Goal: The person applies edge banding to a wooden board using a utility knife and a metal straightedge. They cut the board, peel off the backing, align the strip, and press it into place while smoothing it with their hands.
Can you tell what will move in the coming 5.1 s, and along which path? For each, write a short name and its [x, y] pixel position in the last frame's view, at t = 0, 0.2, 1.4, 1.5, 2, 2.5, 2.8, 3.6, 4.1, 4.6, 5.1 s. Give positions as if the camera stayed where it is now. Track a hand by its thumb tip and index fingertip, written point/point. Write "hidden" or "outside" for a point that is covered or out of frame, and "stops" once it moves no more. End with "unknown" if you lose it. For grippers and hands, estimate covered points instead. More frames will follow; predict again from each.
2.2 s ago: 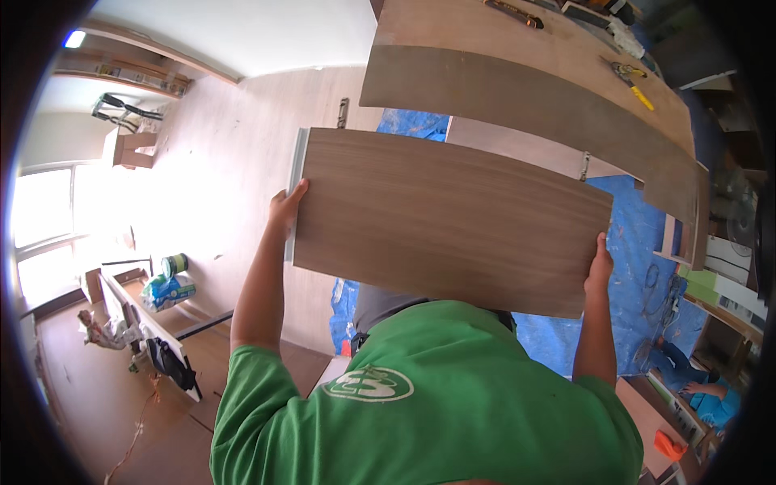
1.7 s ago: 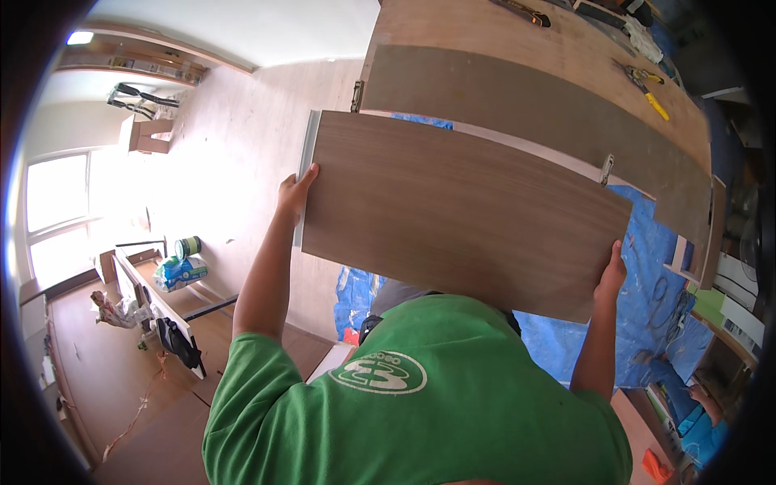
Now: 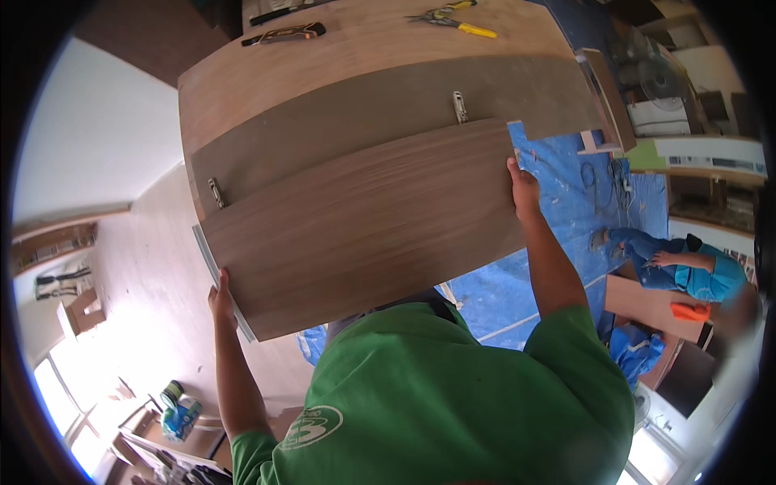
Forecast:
wood-grain cabinet door with hinges: [370, 228] [367, 224] [362, 218] [363, 216] [350, 214] [350, 214] [351, 215] [371, 214] [368, 206] [370, 206] [344, 232]
left hand: [221, 269]/[223, 282] [221, 264]/[221, 276] [232, 260]/[238, 275] [232, 259]/[239, 275] [232, 259]/[240, 274] [234, 260]/[241, 273] [236, 260]/[243, 272] [224, 262]/[228, 267] [219, 259]/[224, 266] [219, 260]/[221, 267] [184, 308]/[204, 304]
right hand: [510, 161]/[511, 185] [512, 163]/[512, 188] [521, 159]/[522, 160] [520, 159]/[520, 160] [522, 158]/[520, 159] [526, 161]/[527, 160] [526, 163]/[526, 163] [513, 164]/[508, 183] [509, 159]/[506, 179] [508, 156]/[505, 180] [522, 146]/[501, 150]

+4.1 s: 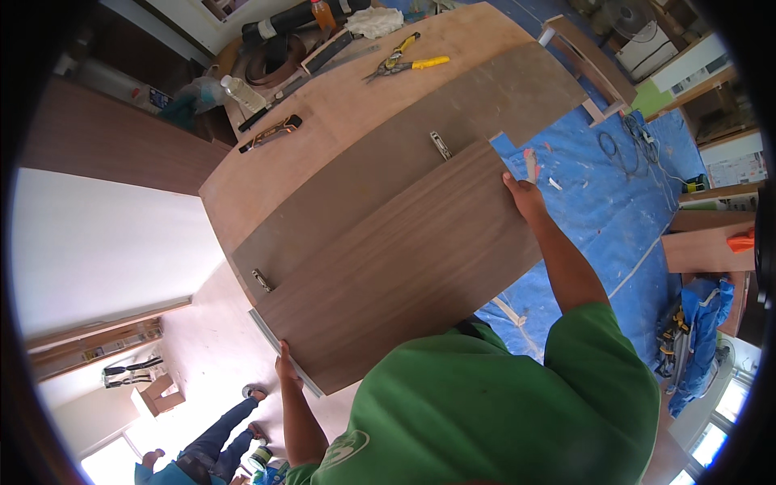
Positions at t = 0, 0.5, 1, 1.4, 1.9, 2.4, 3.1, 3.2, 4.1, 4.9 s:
wood-grain cabinet door with hinges: [394, 264] [393, 261] [380, 283] [309, 407] outside outside outside [456, 484] [467, 483] [466, 476]
left hand: [280, 341]/[288, 345] [280, 342]/[286, 347] [258, 387]/[275, 380] outside unknown
right hand: [505, 174]/[512, 192] [502, 173]/[511, 194] [510, 158]/[496, 168] [409, 230]/[388, 238] [388, 352]/[385, 366] [416, 385]/[416, 391] [499, 306]/[504, 294] [509, 306]/[512, 294] [511, 352]/[516, 346] [511, 364]/[516, 356]

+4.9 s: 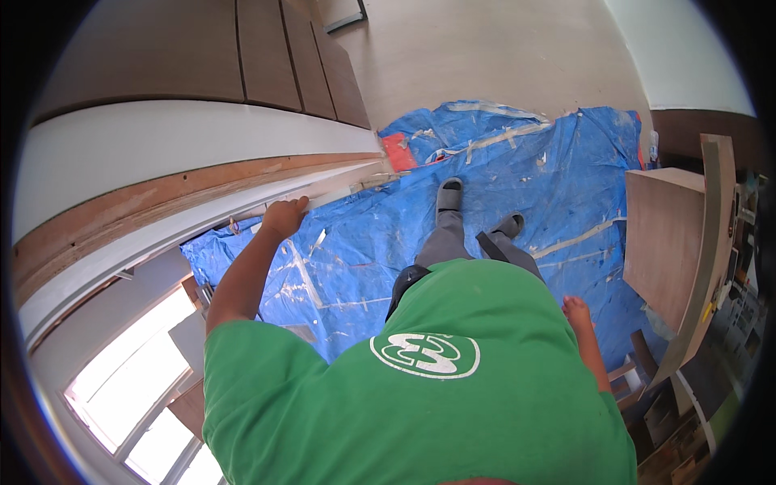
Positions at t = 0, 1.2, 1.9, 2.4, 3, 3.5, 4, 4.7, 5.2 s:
long grey-brown laminate sheet: [713, 249] [713, 249] [713, 249] [713, 249] [713, 249] [713, 249] [713, 249] [712, 271] [705, 268]
left hand: [305, 213]/[301, 204] [295, 194]/[282, 187] [357, 217]/[348, 218] [469, 195]/[461, 197] [718, 411]/[707, 400] unknown
right hand: [564, 297]/[561, 301] [549, 269]/[549, 275] [515, 313]/[504, 325] [581, 307]/[555, 310] [558, 328]/[552, 334] [586, 327]/[581, 325] [642, 344]/[638, 341] [661, 346]/[658, 343] [653, 342]/[648, 339]

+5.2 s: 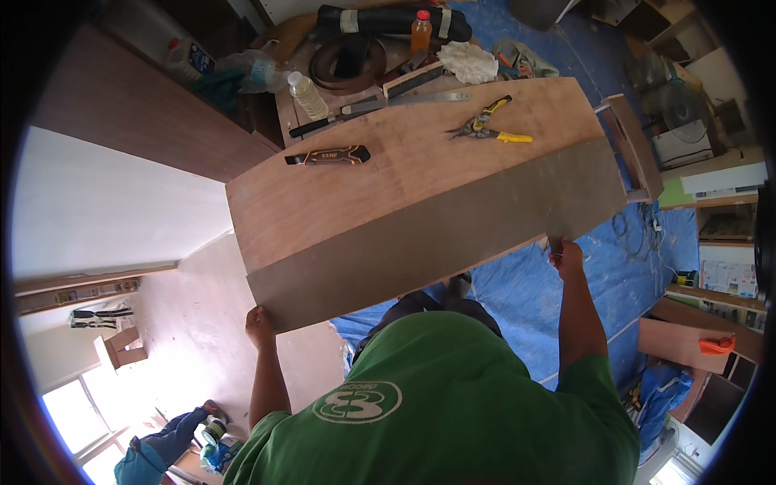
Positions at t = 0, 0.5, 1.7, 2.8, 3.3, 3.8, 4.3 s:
long grey-brown laminate sheet: [443, 236] [443, 233] [289, 316] stops
long wooden sanding block with dark face: [413, 80] [413, 80] [413, 80] [340, 398] outside [406, 481] outside
left hand: [259, 308]/[258, 308] [266, 294]/[245, 287] [463, 401]/[467, 403] [354, 474]/[352, 467] outside/[388, 484] [409, 476]/[418, 472] [411, 477]/[417, 477]
right hand: [564, 236]/[559, 241] [563, 238]/[570, 238] [433, 89]/[433, 84] [357, 433]/[356, 426] [312, 395]/[304, 389] [354, 375]/[348, 363] [363, 405]/[359, 394]

